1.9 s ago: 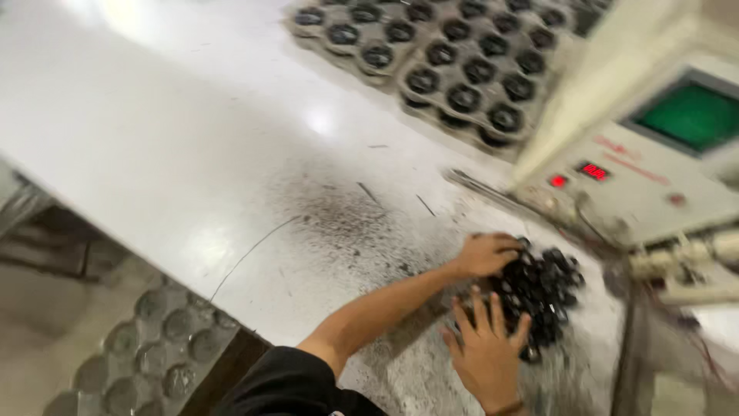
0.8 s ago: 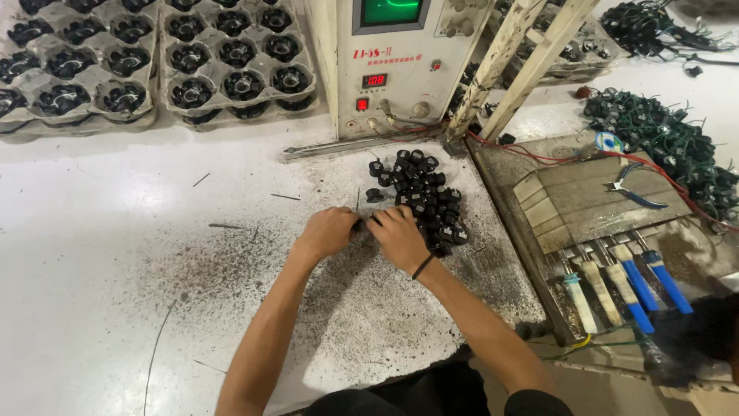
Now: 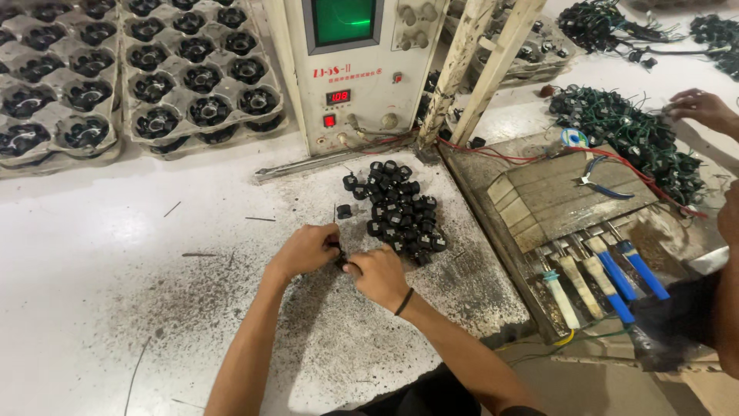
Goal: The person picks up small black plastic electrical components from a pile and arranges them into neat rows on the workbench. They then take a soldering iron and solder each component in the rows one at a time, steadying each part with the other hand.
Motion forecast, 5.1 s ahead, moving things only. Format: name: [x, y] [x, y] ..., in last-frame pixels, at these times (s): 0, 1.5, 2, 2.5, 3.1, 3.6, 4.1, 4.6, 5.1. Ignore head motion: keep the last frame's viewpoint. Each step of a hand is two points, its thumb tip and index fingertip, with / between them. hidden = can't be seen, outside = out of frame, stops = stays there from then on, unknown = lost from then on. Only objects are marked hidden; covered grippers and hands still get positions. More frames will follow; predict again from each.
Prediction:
small black plastic component: hidden [359, 258] [342, 268] stops
small black plastic component: hidden hidden hidden hidden hidden [372, 295] [344, 302] [351, 296] hidden
left hand: [334, 250]/[332, 240] [349, 262]/[353, 242] [344, 261]/[355, 242] [347, 279]/[350, 245] [338, 273]/[346, 239] [342, 293]/[348, 238] [337, 294]/[343, 238] [348, 306]/[348, 289] [348, 305]/[352, 293]
right hand: [348, 269]/[353, 269] [376, 267]/[371, 257] [351, 271]/[360, 274] [371, 258]/[365, 241] [347, 276]/[358, 277] [374, 295]/[374, 289] [377, 271]/[375, 260] [392, 263]/[386, 253] [389, 273]/[389, 259]

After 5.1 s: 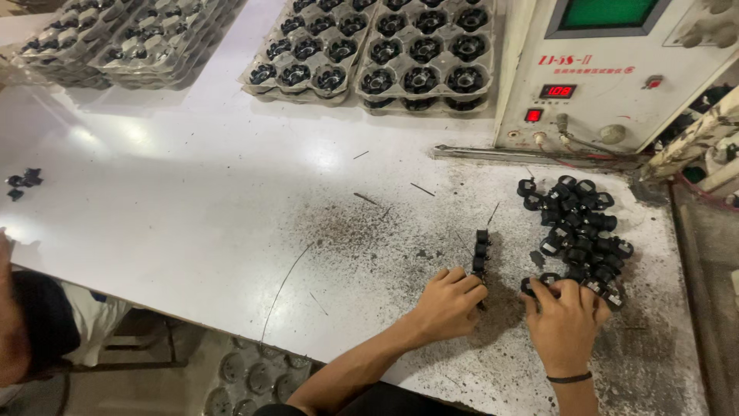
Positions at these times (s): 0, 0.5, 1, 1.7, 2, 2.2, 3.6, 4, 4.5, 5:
small black plastic component: [530, 287] [504, 316] [475, 314] [478, 313] hidden hidden hidden [476, 303] stops
small black plastic component: hidden [548, 283] [548, 283] [548, 283] [545, 283] [543, 283] hidden hidden hidden [475, 316]
small black plastic component: hidden hidden hidden hidden hidden hidden [505, 313] [470, 352] hidden hidden
left hand: [467, 306]/[477, 297] [468, 304]/[476, 295] [473, 302]/[477, 294] [477, 302]/[481, 295] [478, 315]/[480, 304] [477, 323]/[482, 313] [476, 342]/[484, 331] [477, 337]/[480, 328] [473, 349]/[477, 340] [477, 357]/[479, 345]
right hand: [526, 300]/[534, 287] [520, 331]/[504, 310] [476, 325]/[485, 325] [481, 324]/[490, 328] [526, 292]/[530, 276] [538, 299]/[533, 277] [525, 332]/[526, 307] [487, 361]/[493, 353] [551, 309]/[554, 291] [560, 312]/[554, 293]

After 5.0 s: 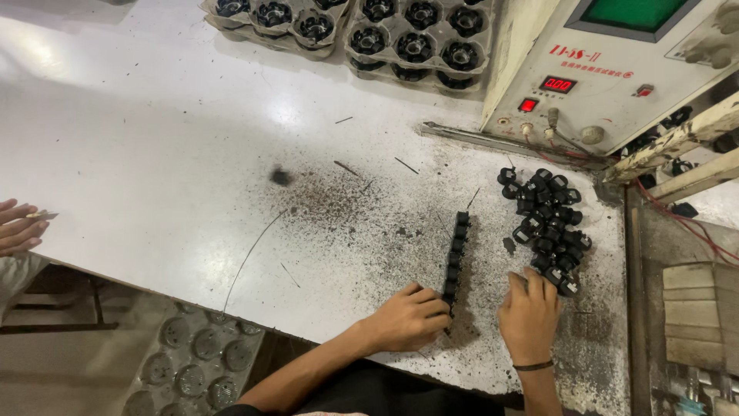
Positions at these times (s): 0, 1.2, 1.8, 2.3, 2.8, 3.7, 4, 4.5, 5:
small black plastic component: [522, 281] [442, 322] stops
small black plastic component: hidden [488, 246] [478, 216] [465, 211] [475, 206] [479, 215] stops
small black plastic component: hidden hidden hidden hidden hidden [511, 240] [498, 248] [477, 232] [481, 222]
left hand: [439, 332]/[443, 322] [462, 219]/[468, 210] [465, 223]/[470, 208] [464, 222]/[463, 207] [470, 208]/[475, 196] [464, 212]/[469, 193] [471, 218]/[481, 206] [475, 217]/[486, 209] [470, 232]/[488, 216]
right hand: [513, 293]/[511, 276] [497, 256]/[491, 236] [485, 223]/[484, 206] [475, 213]/[470, 200] [499, 203]/[488, 182] [513, 247]/[510, 232] [484, 258]/[491, 243] [486, 248]/[482, 235] [504, 236]/[499, 228]

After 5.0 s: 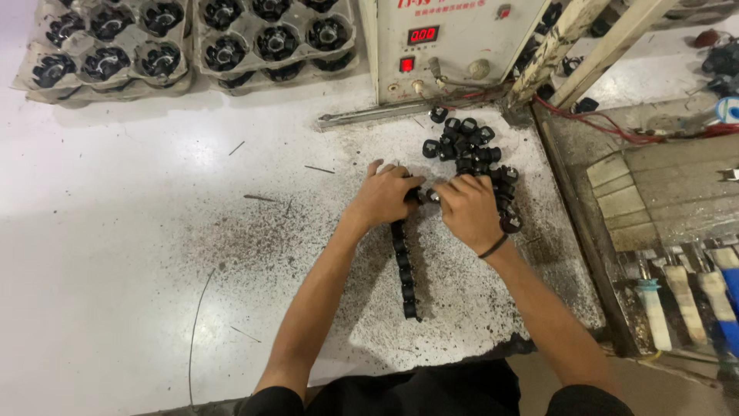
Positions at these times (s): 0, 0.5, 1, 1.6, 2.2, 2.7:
small black plastic component: [433, 196] [419, 212] stops
small black plastic component: hidden hidden [436, 237] [419, 223] [420, 221] [426, 227]
small black plastic component: hidden hidden hidden hidden [448, 201] [465, 201]
left hand: [412, 203]/[422, 181] [411, 203]/[423, 187] [418, 219]/[429, 187] [421, 232]/[429, 182] [428, 240]/[430, 177] [302, 408]/outside
right hand: [444, 194]/[437, 188] [423, 221]/[431, 226] [441, 238]/[444, 237] [448, 168]/[440, 158] [455, 200]/[451, 193] [465, 210]/[466, 209]

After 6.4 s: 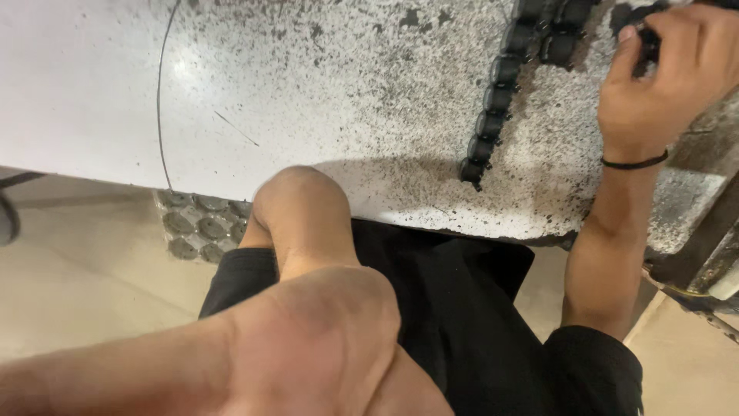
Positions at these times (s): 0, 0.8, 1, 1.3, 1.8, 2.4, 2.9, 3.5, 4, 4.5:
small black plastic component: [644, 40] [571, 102] [573, 102] [576, 100] [575, 107] [536, 87] [544, 78] hidden hidden [548, 70]
small black plastic component: hidden hidden hidden hidden hidden [640, 43] [630, 50] [526, 98] hidden hidden
small black plastic component: hidden hidden hidden hidden hidden hidden hidden hidden [576, 132] [538, 146]
right hand: [635, 44]/[646, 38] [561, 107]/[580, 103] [565, 107]/[585, 103] [570, 105]/[591, 103] [560, 113]/[579, 111] [512, 93]/[527, 90] [607, 50]/[643, 42] [568, 73]/[584, 62] [550, 121]/[559, 116] [511, 126]/[517, 127]

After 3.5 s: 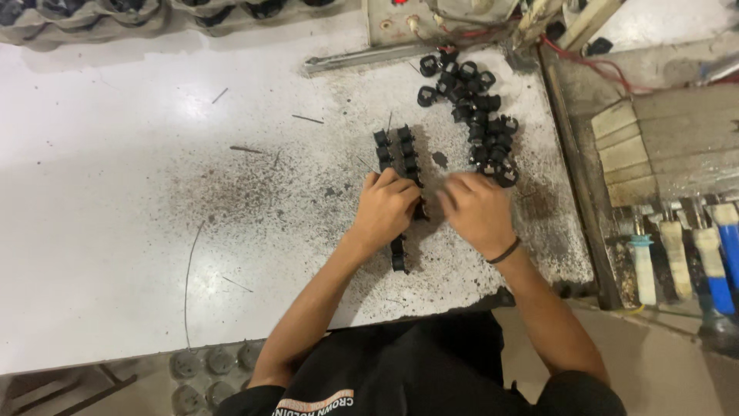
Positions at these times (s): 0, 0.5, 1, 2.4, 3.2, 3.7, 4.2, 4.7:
small black plastic component: hidden [448, 217] [423, 230] hidden [421, 220] stops
small black plastic component: hidden [484, 172] [484, 172] [430, 236] [421, 240] stops
small black plastic component: hidden [505, 176] [505, 176] [505, 176] [473, 223] [426, 265] [422, 259] [422, 259]
small black plastic component: hidden hidden hidden hidden [484, 163] [484, 163] [484, 161] [422, 129]
left hand: [411, 199]/[415, 194] [418, 213]/[425, 205] [414, 211]/[418, 206] [416, 230]/[418, 223] [412, 236]/[413, 229] [416, 250]/[416, 244] [415, 240]/[415, 234] [403, 130]/[406, 123]
right hand: [447, 192]/[451, 184] [456, 222]/[461, 218] [430, 232]/[433, 232] [440, 223]/[448, 217] [467, 226]/[473, 209] [431, 269]/[438, 264] [479, 174]/[482, 171] [430, 126]/[436, 126]

